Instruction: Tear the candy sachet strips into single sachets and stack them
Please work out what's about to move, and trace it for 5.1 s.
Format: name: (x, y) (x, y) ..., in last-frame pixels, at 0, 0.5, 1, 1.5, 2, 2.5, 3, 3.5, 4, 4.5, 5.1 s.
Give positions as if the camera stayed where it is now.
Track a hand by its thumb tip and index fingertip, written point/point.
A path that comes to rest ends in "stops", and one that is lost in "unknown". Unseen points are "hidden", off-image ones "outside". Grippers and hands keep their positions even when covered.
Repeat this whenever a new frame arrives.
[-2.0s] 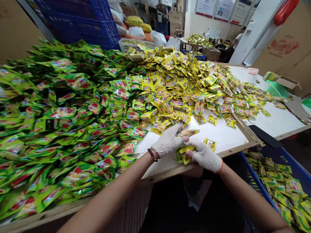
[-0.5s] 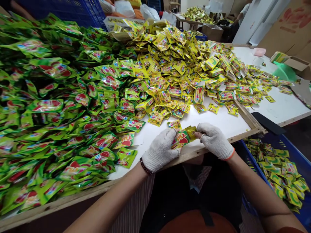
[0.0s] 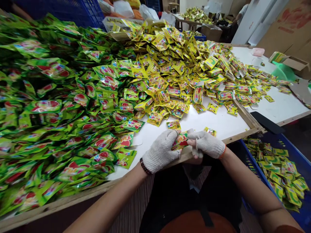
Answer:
green watermelon candy packet: (180, 141) (169, 152) stops
green watermelon candy packet: (198, 95) (198, 95) (198, 95) (198, 95) (198, 95) (198, 95) (198, 93) (167, 112) (170, 126) (169, 128) (171, 129)
bunch of small candy sachets: hidden hidden (184, 109) (183, 117) (172, 124) (179, 123) (175, 124) (175, 126) (188, 120) (190, 118) (181, 121)
left hand: (178, 148)/(180, 134) (174, 137)/(171, 136) (136, 126)/(137, 125) (146, 125)/(139, 125) (168, 124)/(163, 120) (177, 121)/(176, 121) (177, 117)/(175, 116) (181, 119)/(171, 111) (169, 133)/(167, 120) (170, 133)/(166, 123) (171, 134)/(169, 124)
right hand: (187, 142)/(184, 146) (193, 116)/(193, 117) (185, 110)/(188, 110) (184, 119)/(185, 119) unknown

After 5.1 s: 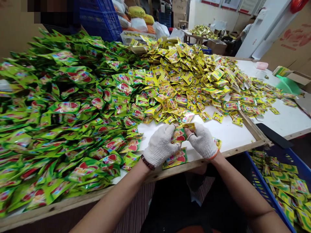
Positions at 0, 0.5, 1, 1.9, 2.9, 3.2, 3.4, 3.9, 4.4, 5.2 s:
green watermelon candy packet: (178, 135) (180, 135) (181, 139) (174, 143) stops
bunch of small candy sachets: hidden hidden hidden (179, 126) (182, 127) (183, 128) (182, 129) (177, 127) (181, 128) (188, 124)
left hand: (177, 140)/(176, 130) (178, 141)/(177, 127) (176, 144)/(181, 130) (174, 128)/(174, 125) (184, 132)/(183, 132) (143, 117)/(146, 112) (138, 115)/(138, 111) (174, 123)/(172, 124) (170, 119)/(167, 117) (171, 133)/(171, 116)
right hand: (188, 128)/(187, 128) (193, 130)/(200, 134) (191, 140)/(189, 142) (184, 128)/(187, 129) (182, 129)/(183, 123) (184, 130)/(182, 126) (184, 130)/(183, 130) (178, 126)/(179, 126) (180, 129)/(181, 128) (188, 120)/(187, 121)

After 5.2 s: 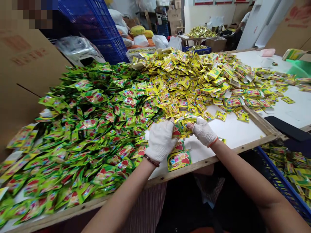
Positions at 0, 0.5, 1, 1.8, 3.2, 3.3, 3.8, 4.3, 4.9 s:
green watermelon candy packet: (176, 131) (177, 133) (179, 135) (180, 149) (173, 154) stops
green watermelon candy packet: hidden hidden hidden hidden hidden hidden hidden (190, 121) (187, 115)
bunch of small candy sachets: hidden hidden hidden hidden (187, 124) (186, 123) (185, 123) (198, 109) (206, 110)
left hand: (174, 137)/(171, 121) (175, 138)/(175, 127) (177, 140)/(179, 125) (176, 152)/(181, 138) (150, 113)/(148, 113) (156, 115)/(153, 117) (185, 123)/(177, 123) (193, 110)/(188, 116) (190, 122)/(186, 115)
right hand: (186, 123)/(187, 123) (185, 126)/(184, 124) (187, 129)/(190, 131) (183, 145)/(186, 148) (185, 124)/(184, 123) (185, 123)/(185, 124) (186, 119)/(192, 120) (200, 105)/(201, 104) (208, 101)/(208, 103)

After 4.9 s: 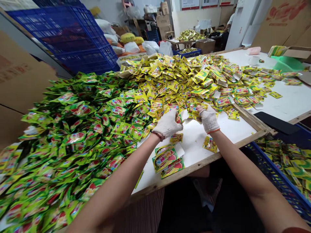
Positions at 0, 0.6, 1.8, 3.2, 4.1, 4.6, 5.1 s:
green watermelon candy packet: (178, 118) (172, 131) (168, 134) (162, 143) hidden hidden hidden
bunch of small candy sachets: (196, 112) (181, 127) hidden hidden hidden hidden hidden
bunch of small candy sachets: hidden hidden hidden (176, 127) (188, 116) hidden hidden
left hand: (182, 126)/(178, 119) (171, 135)/(168, 125) (169, 138)/(166, 130) (162, 126)/(160, 127) (173, 125)/(170, 125) (171, 131)/(171, 132) (171, 132)/(172, 132)
right hand: (196, 104)/(198, 105) (180, 123)/(180, 122) (174, 127)/(175, 131) (181, 129)/(182, 126) (188, 114)/(189, 111) (207, 90)/(208, 89) (209, 84)/(209, 86)

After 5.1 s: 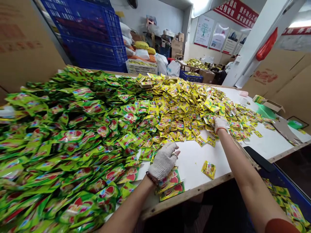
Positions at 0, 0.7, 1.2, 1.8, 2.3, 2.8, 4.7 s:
green watermelon candy packet: hidden hidden hidden (174, 147) (178, 149) (181, 153) (195, 172)
left hand: (178, 152)/(178, 152) (177, 152)/(179, 151) (178, 153)/(179, 152) (177, 142)/(175, 137) (176, 157)/(174, 141) (180, 159)/(181, 146) (183, 142)/(179, 145)

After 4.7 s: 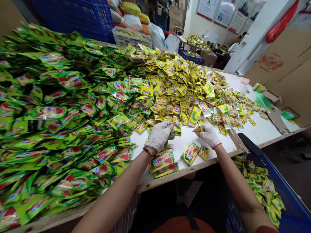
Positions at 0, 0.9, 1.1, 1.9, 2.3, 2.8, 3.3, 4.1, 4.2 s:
green watermelon candy packet: (195, 116) (195, 116) (195, 116) (192, 114) (178, 128) (172, 132) (177, 135) (179, 132) (179, 136)
bunch of small candy sachets: (199, 130) (179, 131) (180, 131) (169, 126) (181, 126) (193, 125) (187, 133) hidden hidden
left hand: (178, 125)/(175, 128) (178, 127)/(177, 129) (179, 128)/(177, 131) (175, 125)/(173, 125) (185, 130)/(177, 121) (169, 138)/(170, 125) (173, 141)/(179, 130) (175, 140)/(180, 127) (178, 141)/(183, 129)
right hand: (197, 132)/(199, 133) (178, 131)/(182, 132) (179, 132)/(185, 129) (191, 118)/(192, 119) (186, 133)/(183, 131) (192, 123)/(193, 122) (186, 131)/(185, 133) (183, 133)/(182, 135) (182, 136)/(184, 139)

